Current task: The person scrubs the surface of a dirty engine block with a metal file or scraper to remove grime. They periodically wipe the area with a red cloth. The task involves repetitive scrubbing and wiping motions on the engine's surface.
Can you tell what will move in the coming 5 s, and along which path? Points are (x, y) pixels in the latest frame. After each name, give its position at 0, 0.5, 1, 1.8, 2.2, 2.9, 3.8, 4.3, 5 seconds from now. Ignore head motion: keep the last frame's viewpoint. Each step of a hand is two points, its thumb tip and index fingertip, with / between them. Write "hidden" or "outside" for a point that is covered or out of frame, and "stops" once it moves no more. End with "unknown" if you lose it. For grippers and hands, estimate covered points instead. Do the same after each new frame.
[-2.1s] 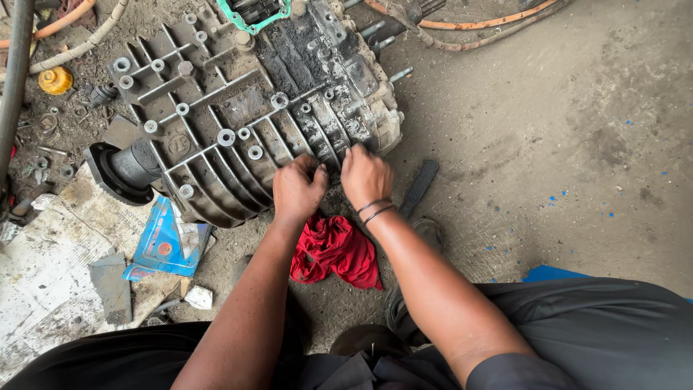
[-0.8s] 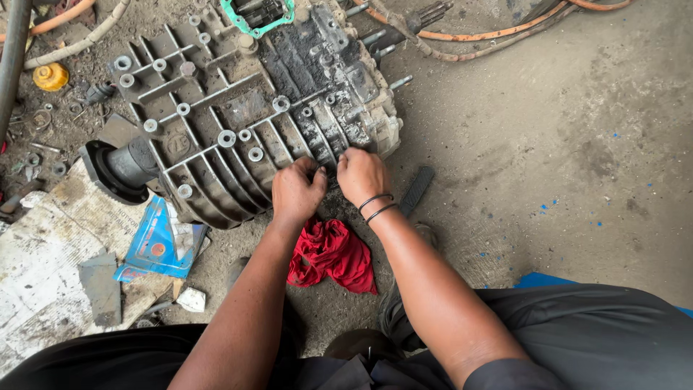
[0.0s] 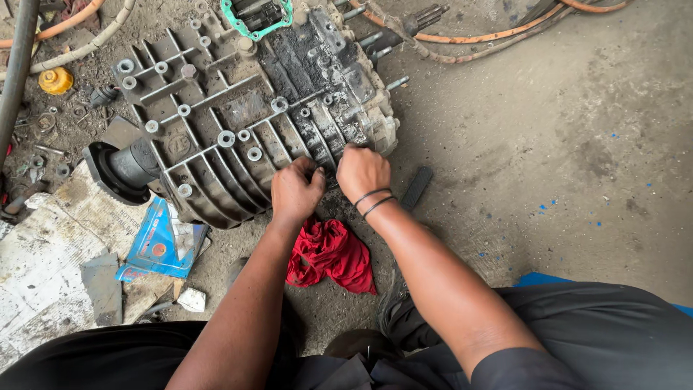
thin metal scraper blade: (362, 191) (359, 191) (357, 191) hidden hidden hidden hidden hidden (347, 173)
left hand: (319, 170)/(315, 170) (320, 171)/(314, 167) (320, 171)/(313, 169) (320, 168)/(315, 167) (321, 168)/(315, 167) (319, 168)/(314, 167) (319, 168)/(314, 168) (319, 167)/(314, 167) (339, 171)/(340, 154)
right hand: (348, 153)/(350, 158) (336, 152)/(339, 159) (333, 155)/(333, 164) (345, 154)/(348, 159) (337, 153)/(341, 161) (344, 155)/(346, 158) (343, 149)/(346, 156) (340, 149)/(345, 164) (345, 165)/(348, 169)

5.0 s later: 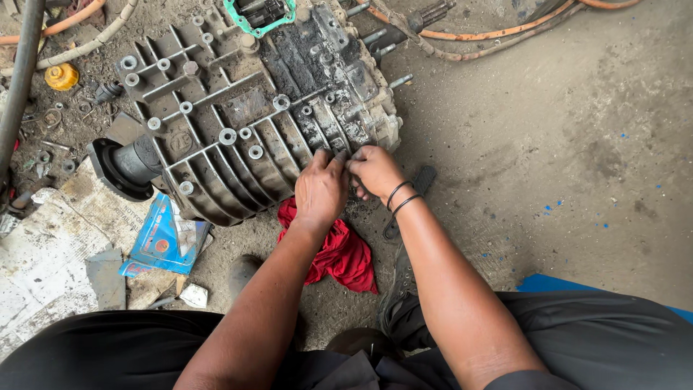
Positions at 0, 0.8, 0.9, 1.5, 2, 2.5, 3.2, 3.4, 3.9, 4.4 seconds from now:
thin metal scraper blade: (350, 173) (357, 175) (358, 173) (350, 169) (346, 170) (347, 173) (355, 178) (352, 178) (340, 143) (329, 116)
left hand: (342, 171)/(343, 154) (344, 162)/(342, 154) (343, 162)/(341, 150) (343, 159)/(344, 150) (338, 161)/(340, 154) (341, 163)/(341, 158) (341, 165)/(342, 157) (343, 168)/(343, 153) (318, 163)/(312, 151) (297, 154)/(291, 152)
right hand: (348, 164)/(351, 169) (350, 155)/(352, 159) (350, 156)/(352, 160) (349, 154)/(351, 161) (344, 157)/(344, 163) (345, 160)/(345, 167) (349, 159)/(349, 164) (349, 160)/(348, 167) (343, 151)/(343, 150) (330, 135)/(330, 140)

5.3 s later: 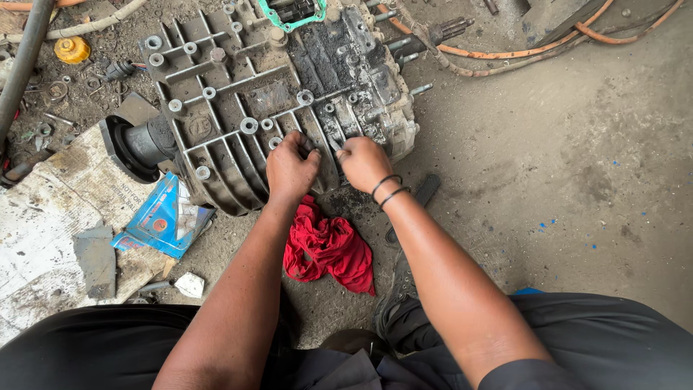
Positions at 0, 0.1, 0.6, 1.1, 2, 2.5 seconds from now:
left hand: (316, 152)/(306, 153) (322, 149)/(305, 153) (334, 147)/(303, 149) (337, 143)/(302, 146) (336, 141)/(306, 143) (328, 134)/(315, 151)

